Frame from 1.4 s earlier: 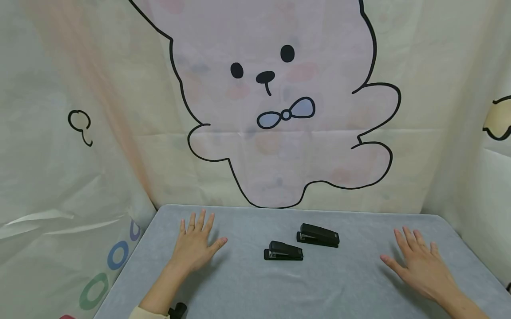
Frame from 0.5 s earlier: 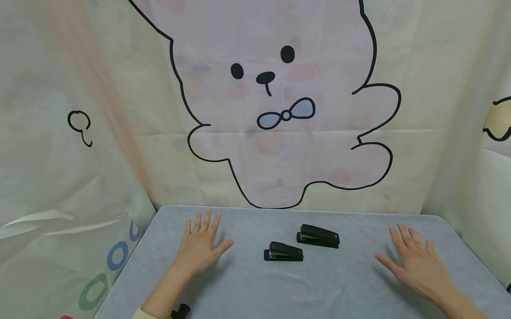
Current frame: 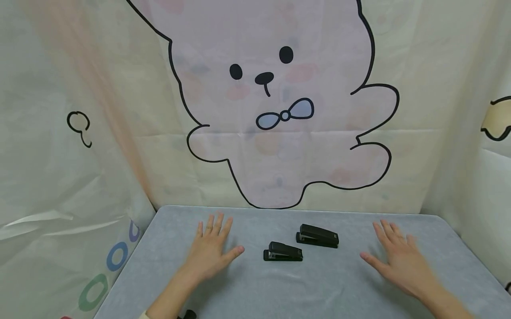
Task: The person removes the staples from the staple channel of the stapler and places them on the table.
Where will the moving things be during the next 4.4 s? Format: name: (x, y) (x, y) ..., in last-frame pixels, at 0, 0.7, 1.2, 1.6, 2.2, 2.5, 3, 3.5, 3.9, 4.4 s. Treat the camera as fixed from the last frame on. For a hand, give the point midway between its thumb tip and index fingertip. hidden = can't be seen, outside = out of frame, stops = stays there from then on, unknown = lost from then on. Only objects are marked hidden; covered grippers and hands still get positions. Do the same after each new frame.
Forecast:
black stapler: (283, 253) (283, 253) (283, 253) (283, 253) (283, 253) (285, 252) (284, 252) (285, 253) (286, 258) (289, 261)
left hand: (240, 233) (259, 241) (269, 242) (272, 243) (274, 248) (277, 249) (278, 252) (278, 253) (280, 258) (282, 262)
right hand: (374, 241) (344, 241) (326, 244) (313, 250) (303, 256) (301, 257) (302, 258) (303, 261) (305, 264) (307, 269)

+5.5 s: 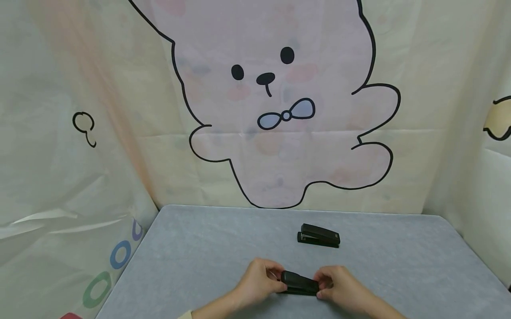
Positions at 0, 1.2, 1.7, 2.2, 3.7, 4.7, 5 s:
black stapler: (299, 284) (300, 285) (298, 284) (297, 284) (304, 287) (309, 288) (310, 289)
right hand: (319, 293) (313, 289) (301, 287) (298, 288) (318, 284) (341, 286) (349, 290)

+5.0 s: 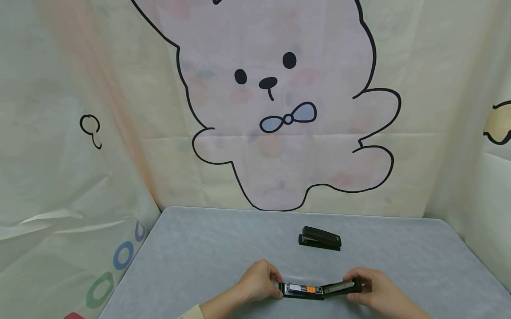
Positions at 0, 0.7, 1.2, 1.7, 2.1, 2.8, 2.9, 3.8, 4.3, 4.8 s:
black stapler: (311, 291) (312, 291) (312, 291) (313, 291) (313, 292) (313, 291) (312, 291) (302, 291) (298, 291) (298, 292)
right hand: (350, 292) (355, 298) (357, 300) (356, 299) (355, 294) (335, 281) (330, 282) (309, 294) (304, 296) (302, 294)

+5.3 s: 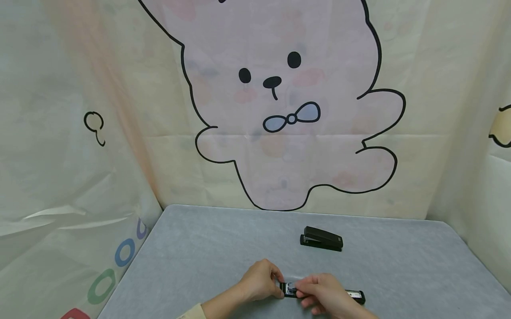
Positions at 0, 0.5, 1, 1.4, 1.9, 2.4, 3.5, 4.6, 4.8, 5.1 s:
black stapler: (295, 292) (295, 292) (308, 291) (314, 292) stops
silver strip of staples: (294, 286) (294, 286) (308, 279) (328, 277) (363, 277) (382, 286) stops
right hand: (299, 291) (301, 292) (316, 284) (338, 280) (372, 281) (393, 291) (396, 288) (363, 301) stops

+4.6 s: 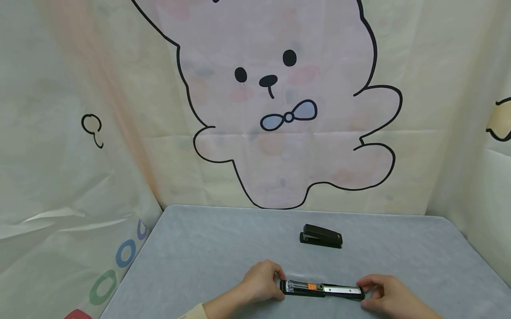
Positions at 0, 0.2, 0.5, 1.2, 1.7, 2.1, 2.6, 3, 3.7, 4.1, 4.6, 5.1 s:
black stapler: (314, 289) (314, 289) (314, 289) (312, 288) (310, 285) (301, 280) (285, 269) (273, 260) (253, 246) (245, 245) (238, 250) (238, 250)
left hand: (287, 294) (288, 295) (289, 295) (286, 293) (287, 287) (277, 282) (263, 274) (253, 266) (235, 252) (227, 250) (218, 253) (218, 253)
right hand: (363, 298) (361, 298) (360, 298) (360, 298) (357, 292) (346, 285) (328, 274) (315, 264) (291, 248) (280, 248) (273, 252) (276, 255)

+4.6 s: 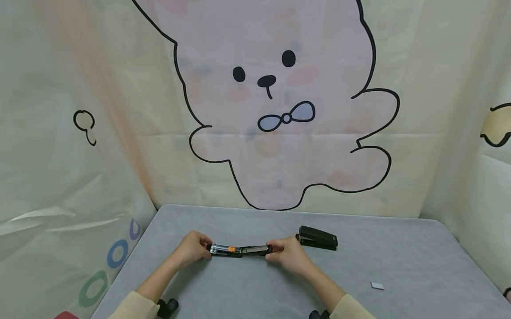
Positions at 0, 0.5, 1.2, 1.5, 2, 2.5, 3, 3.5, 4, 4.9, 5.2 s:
black stapler: (317, 237) (317, 237) (317, 237) (317, 237) (317, 237) (317, 237) (317, 237) (316, 238) (318, 241) (313, 256) (309, 266)
left hand: (213, 255) (213, 254) (220, 231) (240, 221) (276, 216) (293, 218) (308, 229) (311, 233) (311, 238) (304, 254) (300, 264)
right hand: (268, 254) (271, 256) (297, 243) (318, 235) (342, 234) (344, 234) (338, 240) (336, 243) (338, 245) (333, 260) (331, 271)

